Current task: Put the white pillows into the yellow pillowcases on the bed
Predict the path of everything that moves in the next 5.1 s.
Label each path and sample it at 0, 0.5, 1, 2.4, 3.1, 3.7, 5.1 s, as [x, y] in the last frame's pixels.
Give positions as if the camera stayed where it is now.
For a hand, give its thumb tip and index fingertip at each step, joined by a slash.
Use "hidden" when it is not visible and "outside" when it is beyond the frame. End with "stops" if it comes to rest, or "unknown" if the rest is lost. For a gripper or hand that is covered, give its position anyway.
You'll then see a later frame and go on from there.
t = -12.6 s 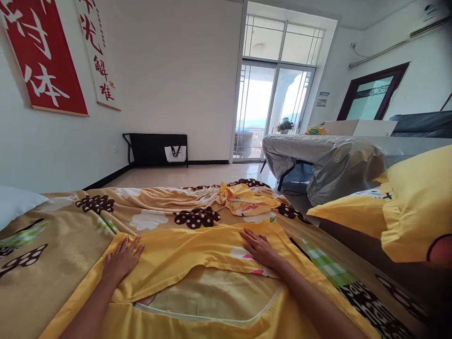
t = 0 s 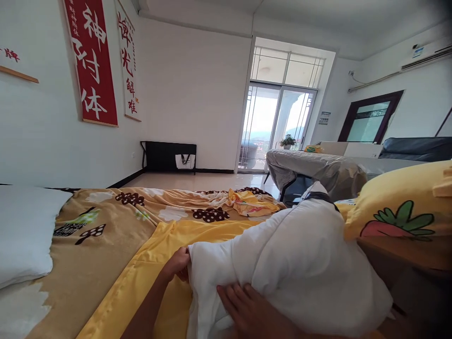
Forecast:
white pillow: [293, 268] [297, 253] [293, 258] [289, 244] [290, 244] [290, 248] [267, 236]
yellow pillowcase: [173, 282] [173, 282] [173, 282] [173, 282] [213, 280] [212, 288] [159, 278]
left hand: [193, 257]/[196, 258] [195, 234]/[203, 254] [219, 251]/[217, 246] [212, 251]/[218, 252] [204, 265]/[204, 273] [197, 265]/[201, 256] [195, 257]/[202, 244]
right hand: [225, 316]/[219, 289] [260, 242]/[245, 233] [226, 272]/[218, 259] [253, 225]/[247, 218] [258, 235]/[250, 230] [253, 240]/[237, 225] [215, 243]/[215, 240]

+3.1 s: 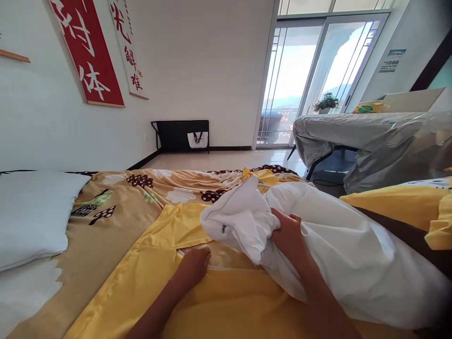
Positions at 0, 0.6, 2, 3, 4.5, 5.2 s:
white pillow: [325, 247] [325, 251] [288, 229] hidden [310, 260] [312, 242]
yellow pillowcase: [212, 282] [212, 288] [143, 278] hidden outside outside
left hand: [208, 256]/[208, 263] [200, 253]/[206, 243] [197, 245]/[206, 231] unknown
right hand: [275, 228]/[265, 221] [268, 234]/[247, 214] [221, 231]/[223, 226] unknown

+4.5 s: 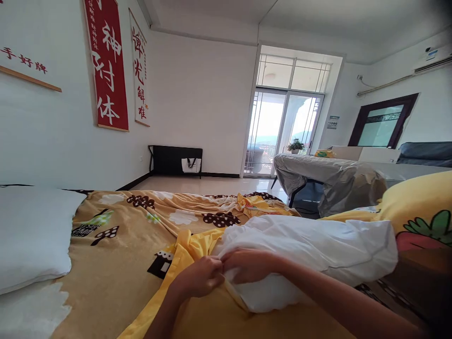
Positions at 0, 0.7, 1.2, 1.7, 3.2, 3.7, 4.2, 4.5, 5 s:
white pillow: [304, 254] [303, 245] [312, 262] [325, 284] [333, 297] [327, 291] [328, 307] [326, 311] [325, 300]
yellow pillowcase: [212, 301] [222, 325] [236, 333] [227, 333] [206, 319] [201, 317] [205, 296] [212, 295] [218, 273]
left hand: [219, 279]/[218, 285] outside [254, 284]/[269, 290] [229, 268]/[236, 257] [207, 249]/[211, 249] [220, 255]/[225, 253] [234, 273]/[246, 266] [241, 275]/[253, 272] [250, 280]/[259, 268]
right hand: [239, 285]/[224, 281] [241, 248]/[222, 241] unknown

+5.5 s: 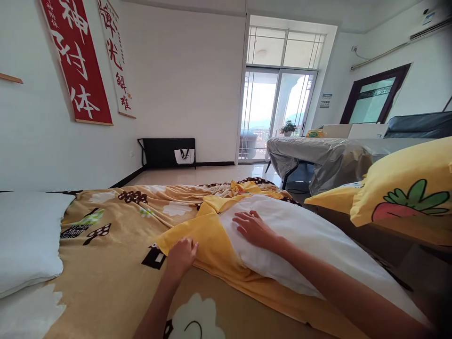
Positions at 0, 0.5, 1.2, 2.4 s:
white pillow: [307, 247] [307, 252] [297, 251] [301, 240]
yellow pillowcase: [212, 240] [209, 241] [213, 237] [227, 241]
left hand: [197, 243]/[195, 250] [217, 257]/[212, 257] [229, 258]/[228, 268] [195, 241]/[193, 238]
right hand: [239, 227]/[233, 224] [251, 281]/[230, 255] [228, 254]/[221, 243] [252, 229]/[257, 237]

